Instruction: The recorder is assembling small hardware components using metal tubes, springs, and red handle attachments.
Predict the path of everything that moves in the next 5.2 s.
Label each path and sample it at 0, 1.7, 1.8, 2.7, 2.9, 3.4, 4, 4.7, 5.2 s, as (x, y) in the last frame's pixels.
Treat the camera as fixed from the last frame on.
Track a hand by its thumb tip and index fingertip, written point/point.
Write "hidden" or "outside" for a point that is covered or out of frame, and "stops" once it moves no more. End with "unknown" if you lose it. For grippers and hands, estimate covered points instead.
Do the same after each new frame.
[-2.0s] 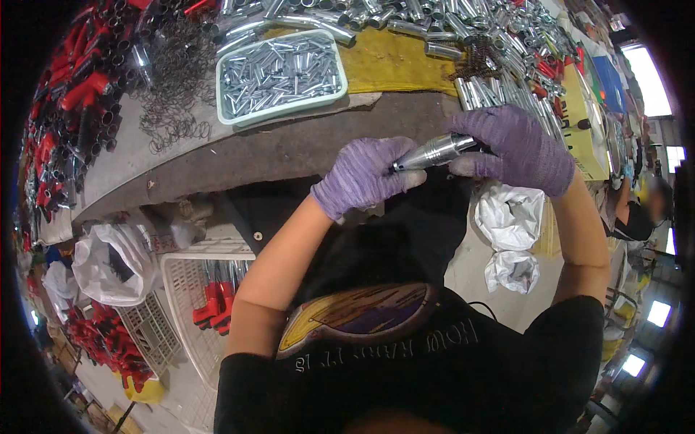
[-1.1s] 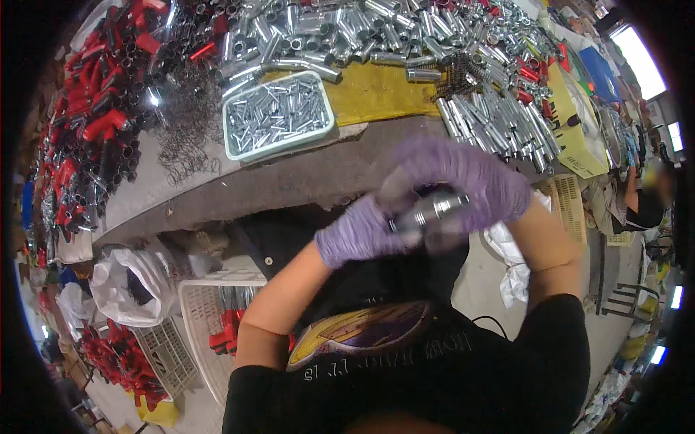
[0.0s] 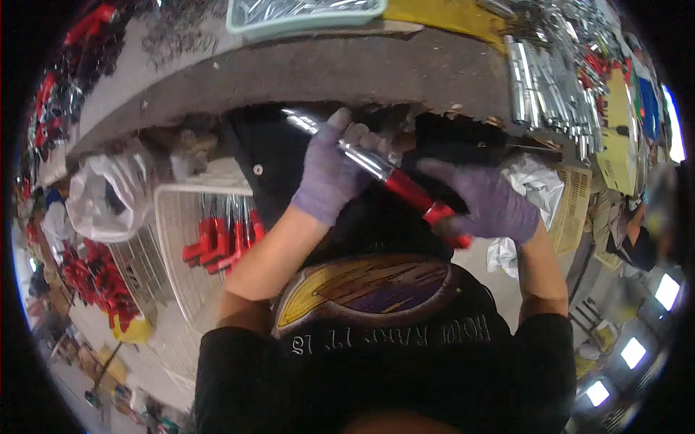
red-handled tool with chrome barrel: (389, 177) hidden hidden hidden hidden hidden (359, 152) (236, 174) (221, 252)
left hand: (356, 120)/(366, 136) (428, 153)/(422, 148) (433, 152)/(427, 147) (424, 158)/(424, 148) (415, 156)/(414, 145) unknown
right hand: (447, 233)/(437, 171) (405, 134)/(410, 125) (410, 137)/(415, 129) (400, 159)/(401, 149) (394, 161)/(394, 152) (390, 173)/(387, 163) (419, 158)/(402, 164) (311, 172)/(299, 145) (342, 188)/(332, 166)

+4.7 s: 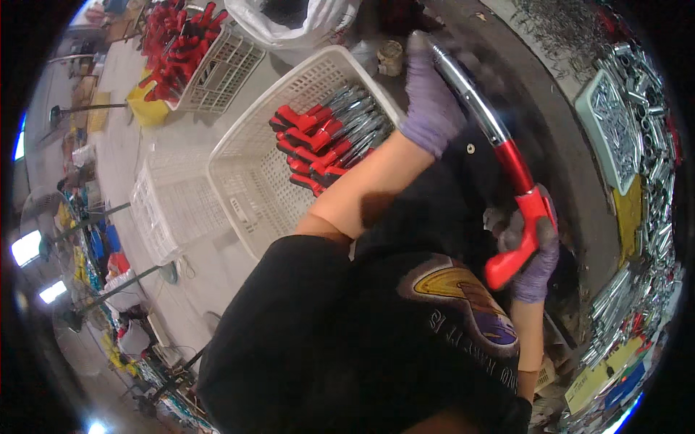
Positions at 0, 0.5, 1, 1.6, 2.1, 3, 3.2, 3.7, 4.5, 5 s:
red-handled tool with chrome barrel: (505, 152) (318, 143) (367, 166) hidden hidden hidden hidden hidden hidden hidden
slim silver inner tube: (608, 284) (608, 284) (608, 284) (608, 284) (612, 282) (605, 181) (568, 88) (573, 46) (580, 51) (581, 52)
left hand: (413, 37)/(447, 49) (328, 144)/(321, 135) (380, 188)/(377, 170) (344, 194)/(344, 176) (377, 147)/(386, 137) (600, 181)/(595, 181) (559, 75)/(565, 95) (568, 70)/(566, 39) (573, 61)/(570, 51) (568, 52)/(568, 54)
right hand: (546, 219)/(533, 186) (494, 227)/(501, 206) (476, 233)/(481, 217) (464, 236)/(470, 220) (607, 274)/(610, 275) (648, 174)/(641, 159) (623, 88)/(624, 83) (585, 41)/(600, 46) (602, 9)/outside outside

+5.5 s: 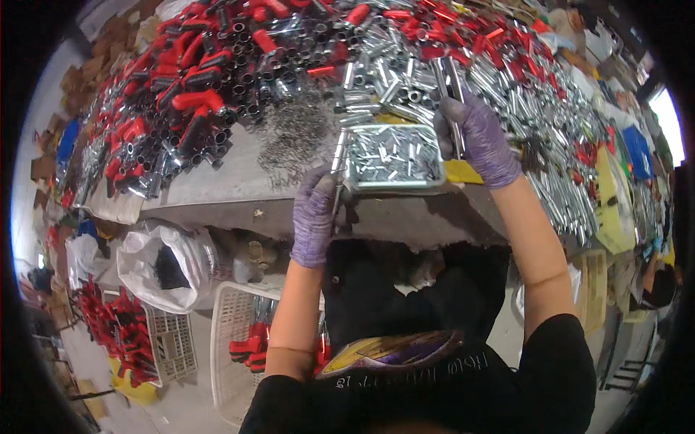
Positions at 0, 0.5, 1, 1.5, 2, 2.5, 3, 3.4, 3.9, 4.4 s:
slim silver inner tube: (338, 168) (435, 232) (456, 279) hidden hidden hidden hidden hidden hidden hidden
thin wire coil spring: (341, 150) (445, 207) hidden hidden hidden hidden hidden hidden hidden hidden
chrome outer barrel tube: (452, 106) (505, 161) (459, 259) (410, 224) (398, 225) (402, 225) (419, 257) (417, 284) (417, 281) (432, 221)
small metal pin: hidden hidden hidden hidden (419, 155) (410, 220) hidden hidden hidden hidden
left hand: (331, 175)/(338, 169) (417, 218)/(432, 233) (447, 243)/(471, 249) (412, 233)/(419, 225) (394, 231)/(407, 227) (402, 235)/(408, 227) (425, 277)/(420, 249) (424, 292)/(428, 282) (432, 283)/(426, 267) (421, 229)/(418, 209)
right hand: (444, 102)/(434, 106) (528, 150)/(521, 119) (475, 210)/(474, 204) (417, 157)/(419, 146) (420, 147)/(424, 140) (415, 222)/(416, 211) (434, 261)/(431, 233) (419, 278)/(419, 267) (426, 268)/(426, 259) (460, 231)/(458, 209)

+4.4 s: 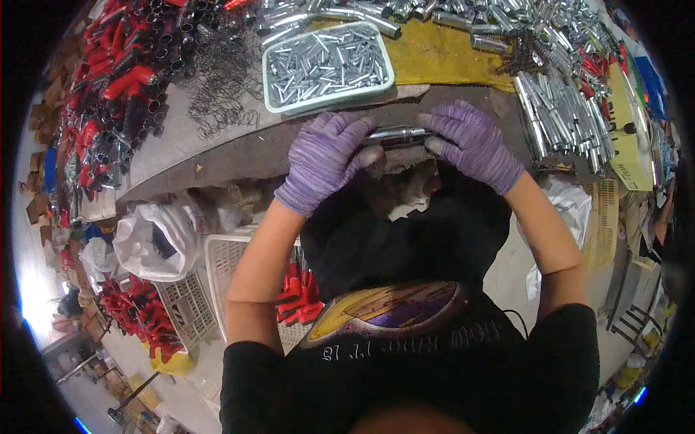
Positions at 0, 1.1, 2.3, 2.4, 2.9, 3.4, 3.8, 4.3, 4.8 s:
chrome outer barrel tube: (396, 137) (338, 94) (388, 120) (367, 114) (363, 106) (366, 103) (374, 103) (365, 99) (374, 101)
red metal sleeve: hidden outside (416, 98) (393, 84) (389, 76) (390, 69) (405, 75) (393, 66) (405, 75)
dark coil spring: hidden hidden hidden hidden hidden hidden hidden (499, 20) (427, 49)
left hand: (374, 149)/(368, 126) (339, 120)/(332, 97) (417, 129)/(399, 90) (399, 115)/(377, 76) (384, 114)/(371, 94) (380, 111)/(369, 95) (391, 116)/(374, 90) (389, 110)/(372, 93) (395, 121)/(380, 90)
right hand: (431, 147)/(424, 119) outside (473, 104)/(463, 74) (486, 78)/(481, 61) (520, 20)/(523, 14) outside outside (496, 5)/(491, 2) (456, 50)/(427, 36)

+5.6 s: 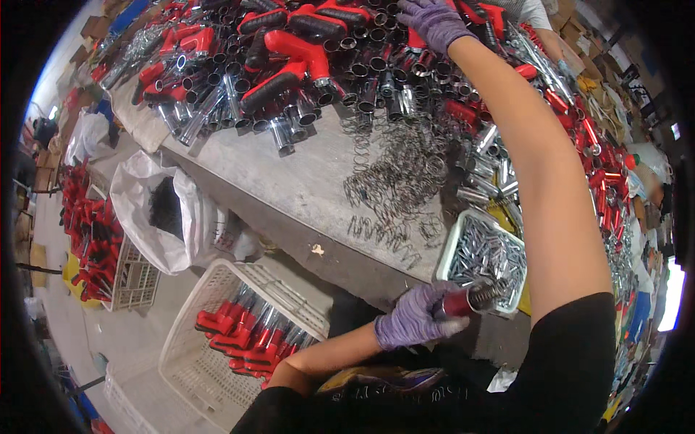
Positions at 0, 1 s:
chrome outer barrel tube: (438, 310) (484, 324)
red metal sleeve: (460, 303) (508, 328)
red pistol-grip handle: (417, 33) (562, 365)
left hand: (458, 325)/(458, 288) (485, 346)/(496, 313)
right hand: (412, 28)/(398, 14) (553, 371)/(565, 352)

